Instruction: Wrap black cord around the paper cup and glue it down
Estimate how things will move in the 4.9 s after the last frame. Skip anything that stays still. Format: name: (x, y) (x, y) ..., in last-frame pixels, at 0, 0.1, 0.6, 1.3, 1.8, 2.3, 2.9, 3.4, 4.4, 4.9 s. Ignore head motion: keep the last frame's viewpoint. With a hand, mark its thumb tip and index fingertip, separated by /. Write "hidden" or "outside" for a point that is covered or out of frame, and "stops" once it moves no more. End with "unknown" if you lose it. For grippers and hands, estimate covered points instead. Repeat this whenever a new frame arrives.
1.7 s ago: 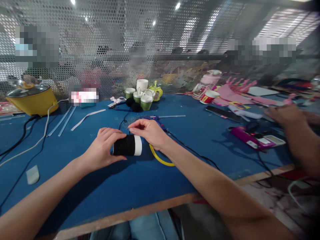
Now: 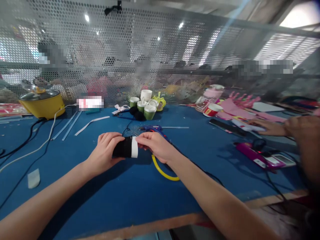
white paper cup wrapped in black cord: (126, 147) (127, 146) (127, 153) (128, 155) (130, 156) (130, 159) (124, 147) (122, 149) (119, 148) (119, 149)
blue hot glue gun: (155, 130) (155, 130) (155, 130) (155, 130) (155, 130) (156, 129) (156, 129) (156, 128) (151, 142) (151, 143)
black cord: (134, 138) (133, 138) (134, 142) (134, 143) (133, 144) (122, 131) stops
left hand: (124, 154)/(124, 139) (126, 160)/(126, 139) (126, 162)/(129, 142) (125, 164)/(131, 142) (125, 166)/(134, 143) (125, 168)/(133, 148) (118, 155)/(125, 139) (117, 156)/(123, 140) stops
right hand: (134, 139)/(137, 143) (135, 140)/(137, 145) (141, 129)/(132, 136) (142, 127)/(136, 142) (144, 124)/(129, 140) (146, 120)/(142, 126) (158, 134)/(157, 133) (152, 135)/(154, 138) (148, 149)/(163, 156) (149, 151)/(162, 158)

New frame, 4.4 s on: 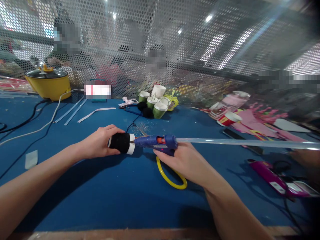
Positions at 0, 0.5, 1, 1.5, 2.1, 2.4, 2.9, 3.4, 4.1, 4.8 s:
blue hot glue gun: (160, 143) (160, 145) (161, 146) (159, 147) (160, 147) (162, 141) (162, 144) (159, 150) (161, 142) (159, 139)
right hand: (156, 149)/(172, 161) (156, 152)/(170, 163) (156, 153)/(167, 161) (157, 154)/(166, 164) (157, 154)/(168, 164) (158, 148)/(171, 159) (157, 151)/(169, 162) (157, 157)/(165, 166) (157, 149)/(165, 158) (156, 145)/(160, 153)

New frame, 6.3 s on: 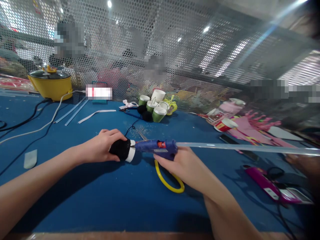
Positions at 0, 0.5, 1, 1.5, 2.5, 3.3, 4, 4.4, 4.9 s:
white paper cup wrapped in black cord: (122, 149) (123, 150) (123, 149) (125, 149) (127, 150) (127, 151) (128, 150) (129, 148) (129, 147)
blue hot glue gun: (161, 147) (157, 141) (167, 125) (162, 129) (168, 131) stops
black cord: (130, 129) (130, 129) (130, 129) (130, 129) (132, 133) (136, 136) stops
left hand: (118, 157)/(126, 142) (118, 158)/(126, 142) (117, 158)/(127, 142) (118, 158)/(131, 142) (122, 158)/(135, 130) (126, 159)/(128, 141) (127, 163)/(129, 141) (127, 160)/(130, 138) (127, 159)/(130, 139)
right hand: (156, 153)/(163, 163) (153, 148)/(163, 158) (161, 130)/(164, 136) (158, 128)/(160, 134) (127, 141)/(130, 140) (139, 127)/(138, 124) (135, 129)/(136, 127) (134, 132)/(134, 129) (134, 133)/(134, 131)

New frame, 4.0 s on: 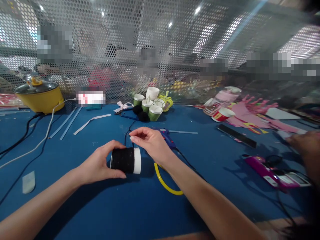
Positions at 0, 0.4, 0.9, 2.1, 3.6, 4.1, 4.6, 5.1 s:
white paper cup wrapped in black cord: (126, 160) (126, 158) (126, 157) (124, 151) (127, 166) (126, 163) (123, 160) (120, 156)
black cord: (132, 141) (132, 141) (132, 141) (132, 140) (130, 148) (127, 135) stops
left hand: (126, 174)/(125, 150) (125, 171)/(126, 148) (125, 170)/(126, 149) (122, 160)/(124, 144) (123, 176)/(131, 160) (124, 173)/(128, 156) (120, 168)/(128, 149) (117, 166)/(123, 150)
right hand: (130, 138)/(130, 135) (129, 140)/(129, 137) (130, 141)/(130, 139) (131, 140)/(136, 148) (133, 130)/(125, 145) (128, 121)/(133, 128) (165, 139)/(164, 139) (154, 145)/(157, 145)

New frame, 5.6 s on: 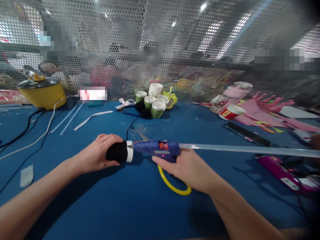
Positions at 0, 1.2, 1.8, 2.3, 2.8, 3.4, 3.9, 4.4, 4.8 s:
blue hot glue gun: (162, 149) (162, 152) (162, 155) (159, 145) (160, 147) (162, 157) (161, 158) (160, 159) (160, 152)
right hand: (155, 156)/(160, 164) (157, 157)/(158, 164) (157, 160)/(154, 163) (155, 153)/(160, 163) (155, 154)/(164, 165) (158, 162)/(156, 164) (157, 162)/(161, 170) (156, 164)/(163, 171) (156, 155)/(157, 162)

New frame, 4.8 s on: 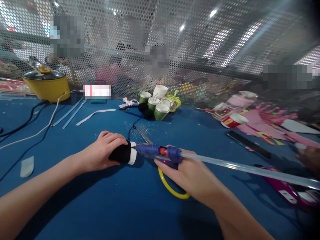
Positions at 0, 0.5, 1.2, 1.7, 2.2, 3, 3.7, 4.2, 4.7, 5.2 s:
white paper cup wrapped in black cord: (123, 153) (123, 153) (122, 151) (122, 151) (120, 152) (128, 160) (126, 164) (129, 170) (131, 163) (132, 160)
blue hot glue gun: (163, 154) (159, 146) (162, 162) (174, 131) (167, 131) (171, 136) stops
black cord: (131, 130) (131, 130) (131, 130) (131, 130) (131, 130) (135, 142) (145, 140) (142, 143) (141, 141) (141, 140)
left hand: (119, 160)/(127, 146) (119, 159)/(128, 146) (119, 161)/(127, 145) (121, 163)/(127, 145) (117, 163)/(125, 141) (123, 167)/(131, 150) (127, 174)/(126, 156) (128, 185)/(130, 160) (129, 178)/(131, 152) (130, 173)/(132, 151)
right hand: (159, 157)/(159, 164) (155, 154)/(160, 162) (158, 165)/(160, 172) (165, 137)/(171, 143) (164, 132)/(168, 138) (132, 139)/(131, 139) (147, 125)/(146, 132) (139, 131)/(139, 138) (137, 134)/(138, 141) (138, 134)/(139, 142)

